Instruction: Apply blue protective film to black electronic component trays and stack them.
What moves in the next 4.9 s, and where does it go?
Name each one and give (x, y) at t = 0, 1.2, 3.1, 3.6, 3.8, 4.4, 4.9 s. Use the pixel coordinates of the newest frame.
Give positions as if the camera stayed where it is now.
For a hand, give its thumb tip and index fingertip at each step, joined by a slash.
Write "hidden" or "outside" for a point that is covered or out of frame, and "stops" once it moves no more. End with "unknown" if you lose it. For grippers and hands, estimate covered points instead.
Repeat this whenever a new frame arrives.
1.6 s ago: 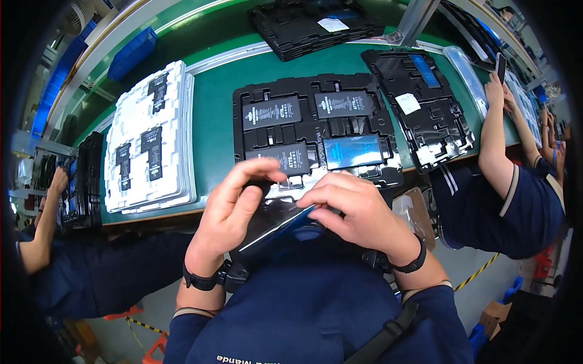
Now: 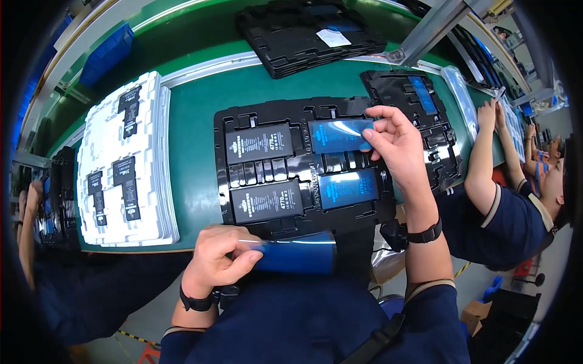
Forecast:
clear backing sheet with blue films: (291, 253) (293, 258) (290, 256) (290, 256) (289, 255) (288, 253) (290, 241)
blue protective film: (342, 136) (338, 131) (337, 130) (337, 130) (336, 130) (336, 131) (333, 125)
left hand: (261, 251)/(257, 245) (260, 257)/(260, 249) (258, 254)/(252, 248) (258, 252)/(253, 247) (256, 252)/(250, 248) (254, 248)/(252, 245) (255, 239)/(253, 232)
right hand: (366, 131)/(368, 112) (361, 125)/(363, 109) (360, 124)/(361, 107) (359, 123)/(361, 108) (357, 124)/(359, 108) (369, 123)/(370, 102) (345, 236)/(346, 179)

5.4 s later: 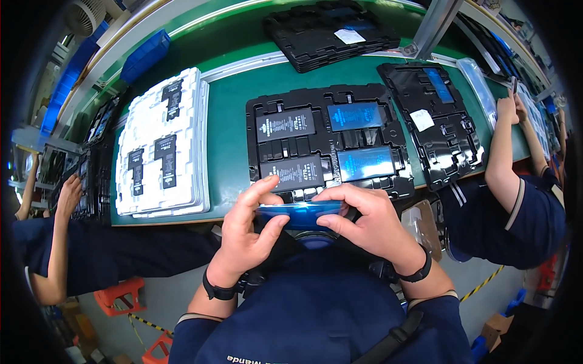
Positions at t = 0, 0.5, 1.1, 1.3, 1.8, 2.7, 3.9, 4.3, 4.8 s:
clear backing sheet with blue films: (301, 221) (297, 239) (299, 251) (299, 254) (298, 251) (297, 247) (294, 226) (290, 226) (282, 234)
blue protective film: (301, 214) (300, 219) (354, 158) (320, 186) (307, 185) (306, 184) (295, 185) stops
blue protective film: hidden hidden hidden hidden hidden hidden hidden (290, 209) (269, 204)
left hand: (284, 220)/(269, 175) (289, 238)/(271, 223) (280, 254)/(273, 246) (284, 259)/(277, 252) (284, 256)/(276, 248) (282, 251)/(275, 242) (276, 227)/(266, 224) (274, 222)/(259, 189) (265, 215)/(257, 214)
right hand: (321, 222)/(319, 201) (327, 210)/(324, 202) (374, 145)/(370, 129) (343, 171)/(340, 143) (325, 171)/(324, 147) (323, 168)/(321, 145) (317, 212)/(312, 169) (309, 211)/(306, 197) (292, 199)/(285, 186)

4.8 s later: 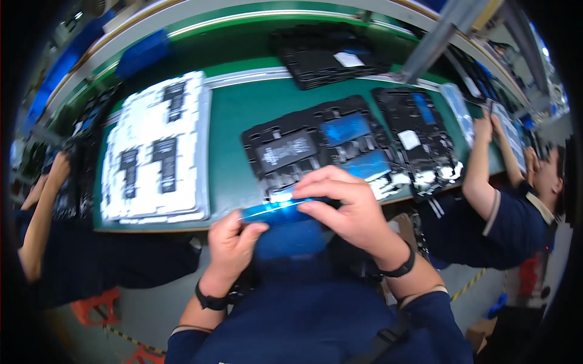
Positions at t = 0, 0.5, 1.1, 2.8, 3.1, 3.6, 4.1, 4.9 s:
black tray with four batteries: (323, 155) (323, 155) (323, 155) (323, 155) (323, 155) (323, 155) (328, 163) (315, 173)
clear backing sheet with blue films: (290, 241) (342, 231) (307, 279) (318, 281) (317, 278) (315, 273) (311, 271) (277, 257)
blue protective film: (276, 212) (336, 141) (307, 154) (302, 154) (300, 154) (309, 30) stops
blue protective film: hidden hidden (309, 282) (318, 278) (316, 276) (316, 277) (312, 271) (267, 255)
left hand: (270, 223)/(261, 222) (290, 231)/(281, 230) (286, 230)/(288, 225) (287, 231)/(288, 225) (286, 232)/(287, 224) (285, 230)/(287, 223) (278, 226)/(281, 221) (241, 215)/(241, 213)
right hand: (304, 207)/(298, 195) (350, 124)/(344, 113) (314, 143)/(311, 122) (311, 145)/(309, 125) (310, 145)/(307, 123) (352, 141)/(353, 114) (395, 171)/(400, 151) (393, 211)/(389, 191)

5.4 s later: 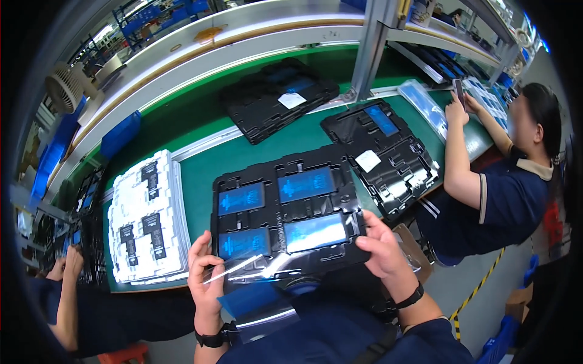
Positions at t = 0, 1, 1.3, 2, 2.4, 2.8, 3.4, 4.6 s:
black tray with four batteries: (281, 217) (281, 91) (279, 92) (279, 92) (279, 92) (279, 92) hidden hidden
black tray with white label: (381, 155) (381, 155) (381, 155) (388, 150) (387, 164) (327, 119) (282, 85) (278, 90)
clear backing sheet with blue films: (255, 298) (248, 274) (243, 277) (244, 276) (245, 279) (252, 274) (252, 271) hidden
left hand: (222, 264)/(220, 264) (233, 265)/(232, 262) (229, 266)/(229, 264) (229, 263)/(226, 261) (231, 264)/(230, 262) (234, 263)/(234, 260) (237, 262)/(236, 258) unknown
right hand: (358, 241)/(352, 211) (298, 123)/(310, 116) (341, 184)/(331, 175) (428, 188)/(413, 193) (427, 203)/(414, 194) (376, 155)/(363, 145) (302, 93)/(301, 112) (291, 116)/(296, 134)

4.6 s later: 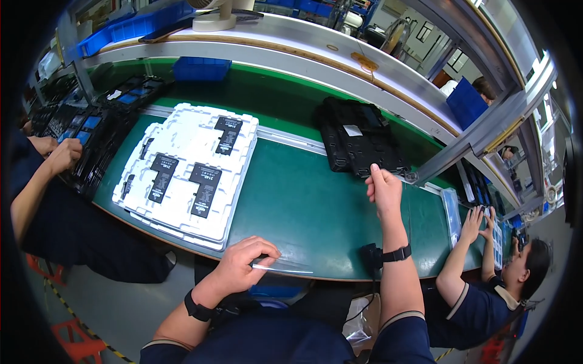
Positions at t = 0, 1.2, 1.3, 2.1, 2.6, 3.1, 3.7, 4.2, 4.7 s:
clear backing sheet with blue films: hidden (202, 284) (205, 283) (252, 275) (252, 273) (254, 273) (255, 275) (259, 280) (262, 288)
blue protective film: hidden (205, 292) (208, 293) (253, 275) (253, 275) (254, 275) (255, 277) (257, 279) (259, 287)
right hand: (371, 166)/(365, 182) (258, 267)/(247, 236) (255, 273)/(242, 238) (262, 255)/(260, 239) (265, 259)/(260, 243) stops

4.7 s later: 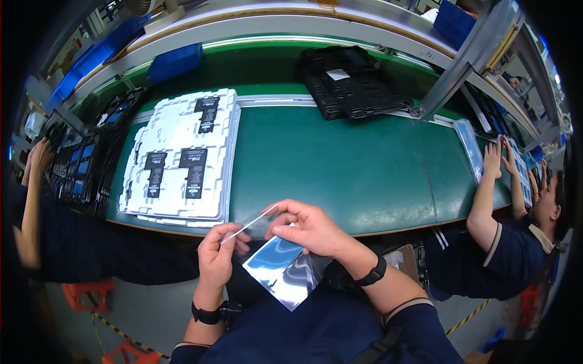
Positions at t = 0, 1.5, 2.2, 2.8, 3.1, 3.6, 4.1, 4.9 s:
black tray with white label: (357, 81) (357, 81) (357, 81) (357, 81) (357, 81) (359, 81) (374, 62) (353, 75)
clear backing sheet with blue films: (275, 259) (306, 259) (304, 261) (304, 262) (261, 252) (259, 255) stops
blue protective film: (272, 258) (315, 251) (311, 256) (299, 261) hidden hidden hidden hidden
left hand: (232, 233)/(239, 226) (246, 239)/(253, 237) (247, 251)/(250, 248) (265, 253)/(264, 250) (242, 254)/(239, 252) (241, 250)/(238, 243) stops
right hand: (273, 230)/(264, 215) (315, 214)/(306, 200) (312, 215)/(302, 200) (318, 216)/(309, 207) (330, 186)/(323, 178) (357, 119)/(366, 99) (389, 76)/(390, 69) (356, 119)/(362, 96)

